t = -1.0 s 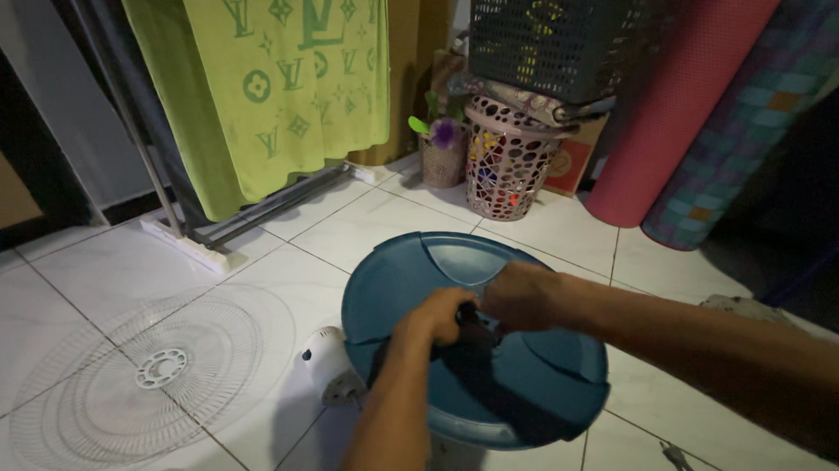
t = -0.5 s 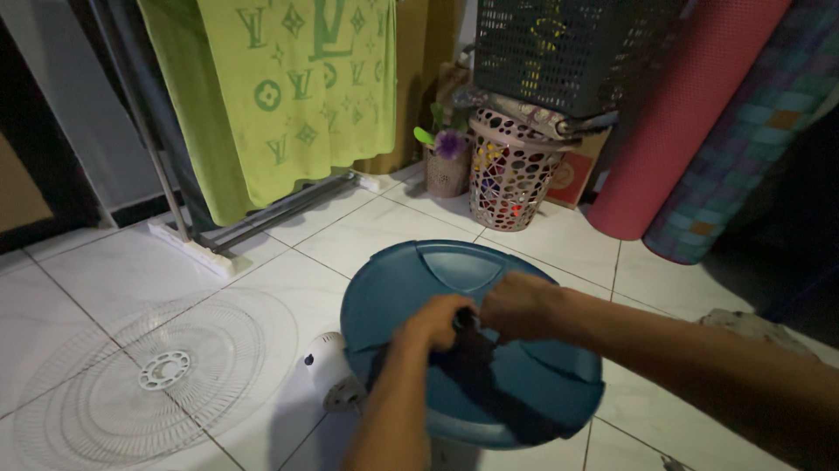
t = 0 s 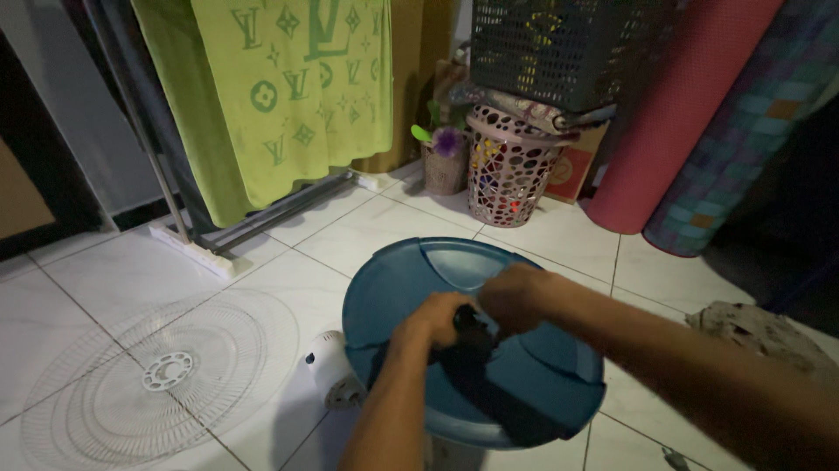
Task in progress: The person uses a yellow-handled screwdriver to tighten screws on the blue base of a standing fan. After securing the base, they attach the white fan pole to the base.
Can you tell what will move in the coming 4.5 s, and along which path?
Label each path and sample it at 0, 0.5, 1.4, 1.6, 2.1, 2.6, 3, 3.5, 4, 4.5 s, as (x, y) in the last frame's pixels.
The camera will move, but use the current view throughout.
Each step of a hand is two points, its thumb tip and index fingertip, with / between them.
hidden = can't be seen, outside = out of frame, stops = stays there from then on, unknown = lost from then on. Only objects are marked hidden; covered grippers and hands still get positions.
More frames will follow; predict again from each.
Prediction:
blue fan base with white pole: (473, 340) (479, 343) (456, 321) (465, 329) (491, 344) (497, 361) (489, 362) (498, 368) (513, 369) (523, 363)
yellow-handled screwdriver: hidden (573, 287) (571, 282) (536, 270) (508, 298) (504, 316) (502, 327) (501, 346) (519, 347) (527, 339)
left hand: (458, 334)/(475, 313) (482, 355)/(476, 312) (492, 321)/(457, 278) (490, 337)/(461, 292) (470, 301)/(464, 280) (434, 271)/(416, 248) (454, 287)/(428, 244) (463, 306)/(443, 273) (450, 286)/(433, 308) (448, 275)/(433, 303)
right hand: (499, 343)/(509, 318) (545, 301)/(578, 296) (544, 299)/(563, 304) (513, 288)/(527, 293) (486, 326)/(513, 322) (496, 340)/(509, 337) (488, 354)/(499, 345) (490, 361)/(499, 351) (512, 363)/(517, 356) (526, 351)/(524, 345)

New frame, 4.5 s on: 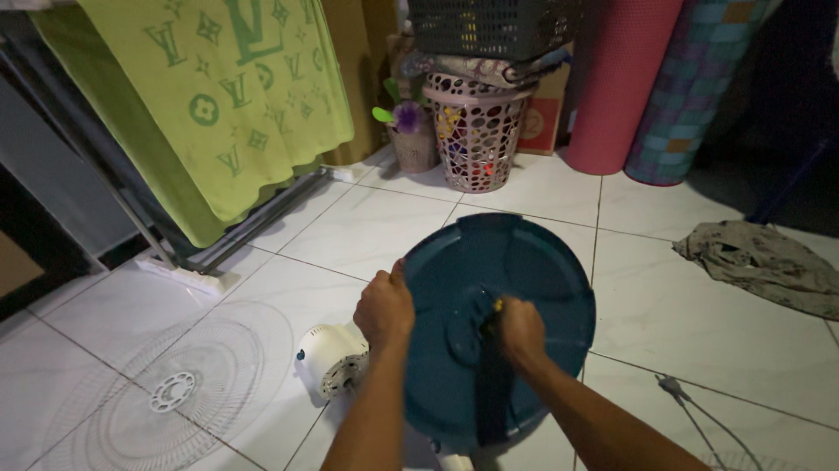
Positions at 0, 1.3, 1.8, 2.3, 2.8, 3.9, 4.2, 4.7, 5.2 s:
blue fan base with white pole: (493, 330) (483, 268) (459, 213) (547, 239) (532, 338) (521, 393) (511, 410) (510, 413) (510, 418)
yellow-handled screwdriver: (498, 305) (483, 265) (508, 252) (640, 220) (649, 290) (472, 464) outside outside outside
left hand: (399, 259)/(394, 289) (390, 220)/(391, 246) (441, 184)/(429, 203) (322, 245)/(319, 270) (352, 192)/(360, 195) (513, 169)/(510, 162) (548, 184)/(543, 175) (551, 193)/(546, 183) (545, 238)/(532, 217)
right hand: (498, 317)/(496, 311) (453, 303)/(481, 268) (482, 259)/(505, 252) (573, 216)/(602, 227) (597, 283)/(613, 294) outside outside outside (530, 334)/(538, 295)

